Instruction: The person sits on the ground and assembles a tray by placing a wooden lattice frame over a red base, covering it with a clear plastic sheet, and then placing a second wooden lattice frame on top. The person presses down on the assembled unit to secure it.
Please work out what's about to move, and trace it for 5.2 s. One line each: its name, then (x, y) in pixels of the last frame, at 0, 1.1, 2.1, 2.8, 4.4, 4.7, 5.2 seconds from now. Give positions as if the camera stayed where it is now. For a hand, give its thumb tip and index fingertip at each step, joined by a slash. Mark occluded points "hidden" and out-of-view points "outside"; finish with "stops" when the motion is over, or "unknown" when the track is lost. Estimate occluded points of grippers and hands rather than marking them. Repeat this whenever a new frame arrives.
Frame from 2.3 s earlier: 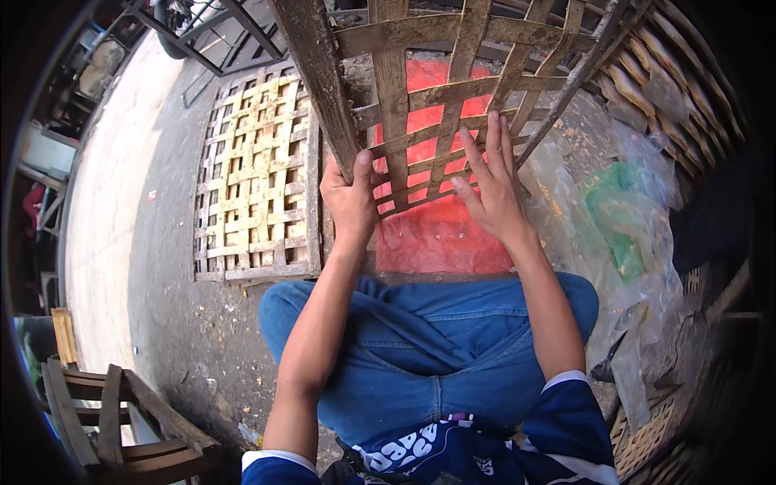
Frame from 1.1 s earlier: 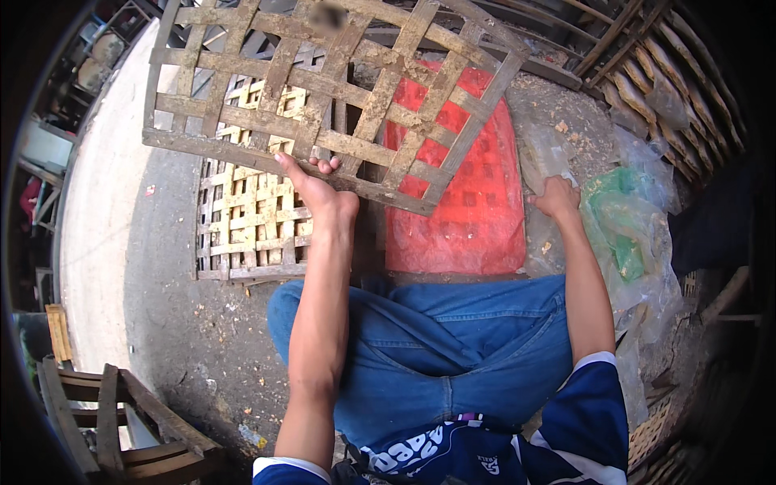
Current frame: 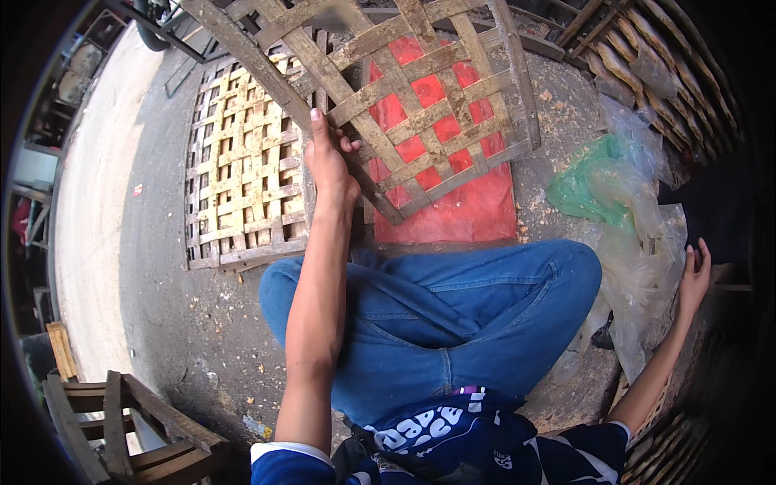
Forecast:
woven wooden lattice frame: (394, 79) (411, 60) (387, 60) (388, 65) (428, 61) (399, 74) (377, 80)
left hand: (307, 112)/(331, 127) (330, 92)/(351, 112) (314, 109)/(343, 124) (316, 114)/(345, 130) (364, 132)/(376, 159) (319, 121)/(346, 141) (284, 128)/(319, 145)
right hand: (683, 247)/(690, 240) (558, 72)/(556, 91) (475, 96)/(483, 82) (594, 98)/(606, 93) (482, 83)/(493, 81) (575, 88)/(578, 88) (551, 108)/(542, 104)

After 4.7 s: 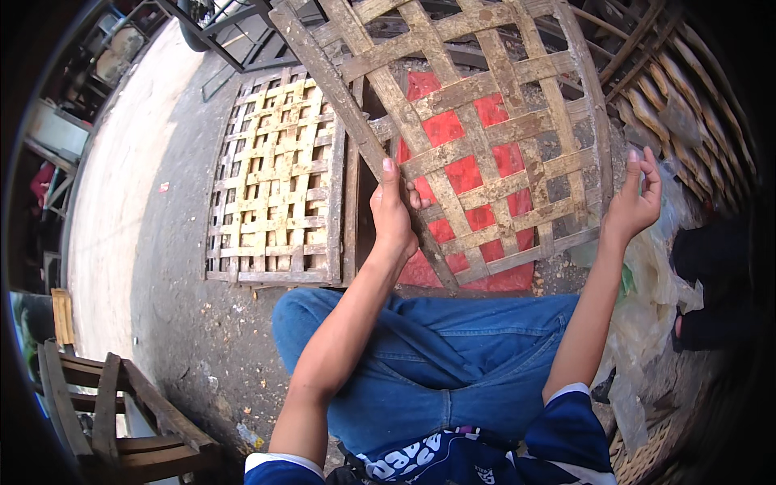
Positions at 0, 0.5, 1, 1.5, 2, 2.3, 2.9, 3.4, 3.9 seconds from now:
woven wooden lattice frame: (467, 121) (444, 124) (466, 105) (537, 63) (387, 137) (391, 132) (425, 114) (418, 116) (441, 128)
left hand: (384, 159)/(408, 181) (348, 159)/(380, 179) (356, 151)/(387, 168) (347, 165)/(366, 120) (349, 173)/(363, 136) (375, 166)/(363, 140) (398, 190)/(393, 144) (357, 183)/(348, 141) (374, 185)/(376, 142)
right hand: (631, 155)/(634, 152) (605, 169)/(598, 162) (588, 179)/(584, 176) (596, 183)/(607, 181) (495, 227)/(499, 211) (477, 237)/(482, 216) (447, 237)/(428, 216) (600, 170)/(619, 159) (612, 173)/(606, 177)

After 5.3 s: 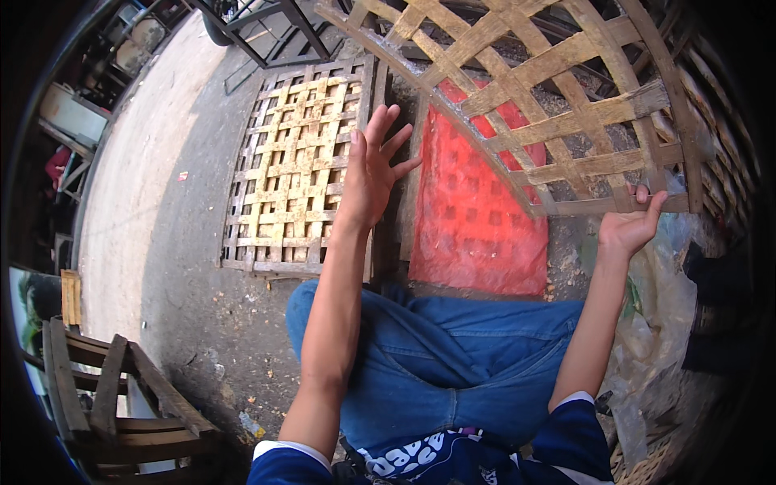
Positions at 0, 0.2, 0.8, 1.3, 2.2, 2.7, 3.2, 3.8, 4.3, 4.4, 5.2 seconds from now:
woven wooden lattice frame: (546, 91) (454, 93) (335, 177) (370, 175) (411, 167) (422, 160) (560, 128) (563, 119) (547, 112) (536, 100) (448, 44)
crumpled clear plastic sheet: (651, 309) (651, 309) (651, 309) (651, 309) (651, 309) (651, 309) (651, 309) (651, 309) (651, 309) (651, 309) (658, 251)
left hand: (350, 129)/(387, 109) (315, 141)/(382, 108) (291, 153)/(333, 121) (303, 162)/(357, 132) (351, 152)/(424, 153) (351, 158)/(440, 153) (327, 141)/(409, 128) (420, 152)/(403, 172) (415, 150)/(402, 166) (407, 145)/(397, 164) (368, 130)/(386, 151)
right hand: (662, 192)/(650, 182) (619, 196)/(612, 184) (530, 222)/(531, 169) (572, 163)/(557, 151) (534, 172)/(531, 162) (542, 155)/(534, 146) (669, 170)/(651, 173) (655, 164)/(645, 172) (660, 175)/(664, 174) (644, 187)/(655, 186) (666, 251)/(686, 238)

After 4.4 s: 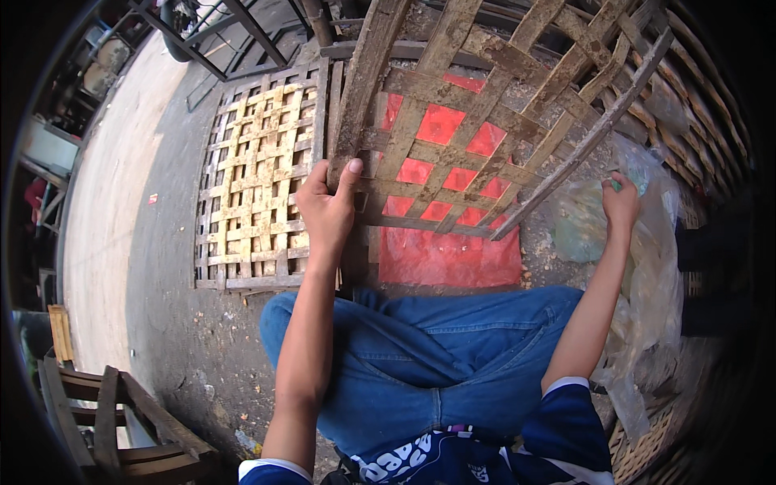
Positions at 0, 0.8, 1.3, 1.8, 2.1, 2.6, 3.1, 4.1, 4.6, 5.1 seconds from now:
woven wooden lattice frame: (485, 103) (394, 54) (403, 62) (392, 61) (390, 62) (444, 99) (449, 83) (489, 99) (480, 107) (510, 122)
crumpled clear plastic sheet: (637, 261) (627, 239) (657, 287) (640, 260) stops
left hand: (355, 161)/(348, 181) (318, 149)/(336, 169) (325, 149)/(342, 167) (314, 153)/(336, 159) (318, 148)/(337, 164) (358, 145)/(365, 166) (353, 146)/(357, 158) (379, 163)/(378, 178) (389, 161)/(391, 170) (417, 168)/(418, 177)
right hand: (607, 178)/(619, 175) (636, 238)/(656, 222) (690, 342)/(696, 337) (610, 256)/(616, 231) (583, 165)/(559, 156) (548, 157)/(545, 160) (556, 147)/(573, 136) (588, 161)/(596, 166) (580, 166)/(590, 144) (594, 160)/(609, 163)

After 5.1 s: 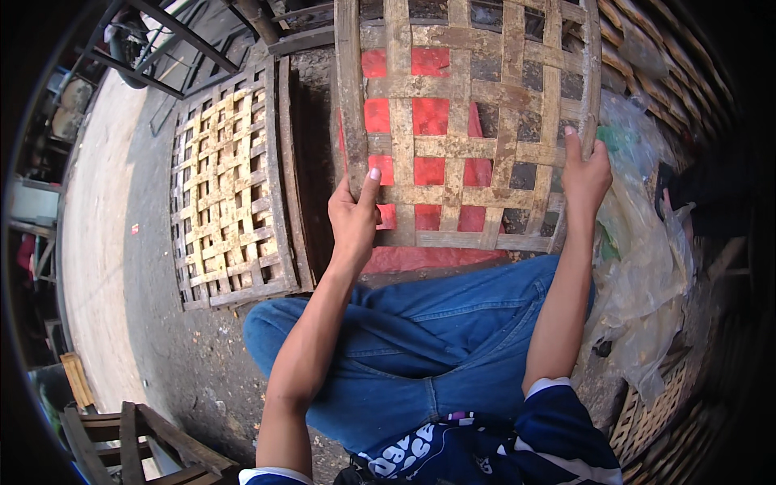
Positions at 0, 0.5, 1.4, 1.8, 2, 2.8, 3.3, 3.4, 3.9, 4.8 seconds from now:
woven wooden lattice frame: (473, 103) (475, 96) (449, 76) (443, 79) (444, 81) (434, 70) (466, 80) (469, 81) (468, 78) (443, 69)
left hand: (374, 168)/(378, 176) (377, 161)/(380, 167) (372, 156)/(376, 163) (363, 155)/(372, 158) (367, 155)/(375, 158) (369, 153)/(373, 158) (382, 159)/(384, 169) (380, 159)/(384, 169) (383, 160)/(385, 167) (364, 153)/(371, 161)
right hand: (571, 134)/(587, 135) (565, 127)/(586, 120) (483, 124)/(511, 98) (523, 117)/(522, 87) (486, 127)/(494, 88) (477, 123)/(487, 86) (465, 140)/(467, 120) (464, 140)/(466, 122) (468, 139)/(469, 123) (575, 120)/(615, 108)

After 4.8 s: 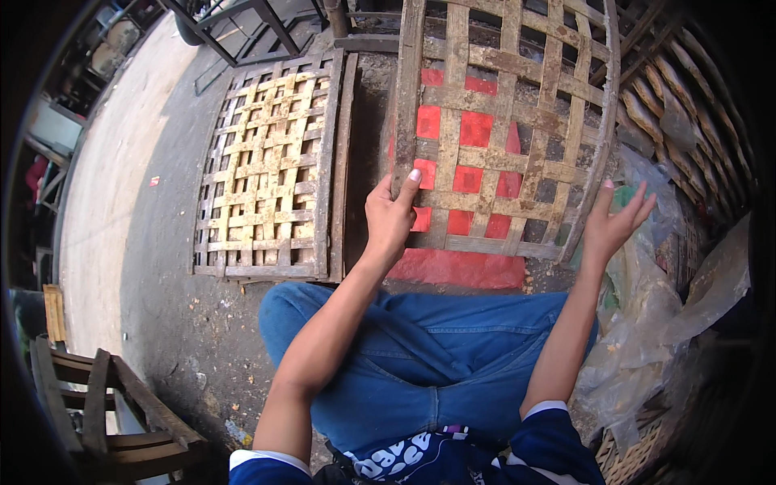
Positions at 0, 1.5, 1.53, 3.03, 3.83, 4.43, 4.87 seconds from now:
woven wooden lattice frame: (503, 115) (585, 182) (586, 182) (470, 133) (458, 160) (451, 165) (453, 165)
left hand: (416, 173)/(418, 182) (455, 219)/(440, 223) (455, 220)/(440, 224) (402, 180)/(399, 188) (403, 201)/(380, 209) (390, 206)/(378, 206) (417, 183)/(437, 194)
right hand: (603, 183)/(639, 178) (593, 174)/(604, 162) (595, 174)/(605, 164) (551, 197)/(563, 193) (529, 204)/(539, 208) (515, 209)/(529, 205) (462, 205)/(467, 176)

